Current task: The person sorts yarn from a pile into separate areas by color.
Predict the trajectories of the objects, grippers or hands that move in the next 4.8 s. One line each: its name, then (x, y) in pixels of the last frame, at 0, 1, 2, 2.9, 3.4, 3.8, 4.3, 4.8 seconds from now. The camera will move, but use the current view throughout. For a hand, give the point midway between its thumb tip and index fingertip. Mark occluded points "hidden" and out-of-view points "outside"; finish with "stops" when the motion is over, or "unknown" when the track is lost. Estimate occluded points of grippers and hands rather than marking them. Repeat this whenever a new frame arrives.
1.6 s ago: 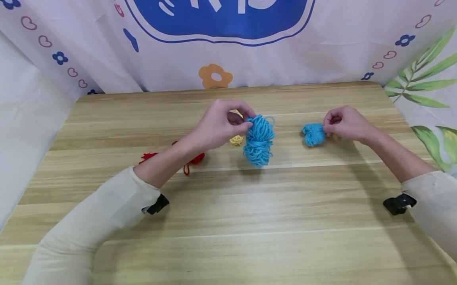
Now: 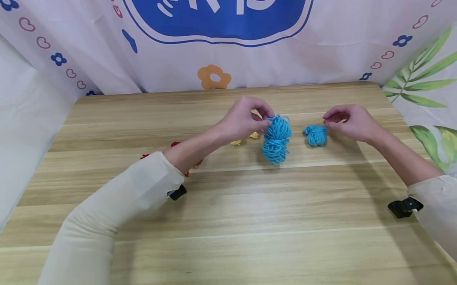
large blue yarn bundle: (276, 139) (283, 141) (291, 140) (296, 139) stops
left hand: (266, 122) (273, 124) (280, 123) (283, 122) (285, 123) stops
right hand: (319, 122) (315, 117) (314, 119) (314, 128) stops

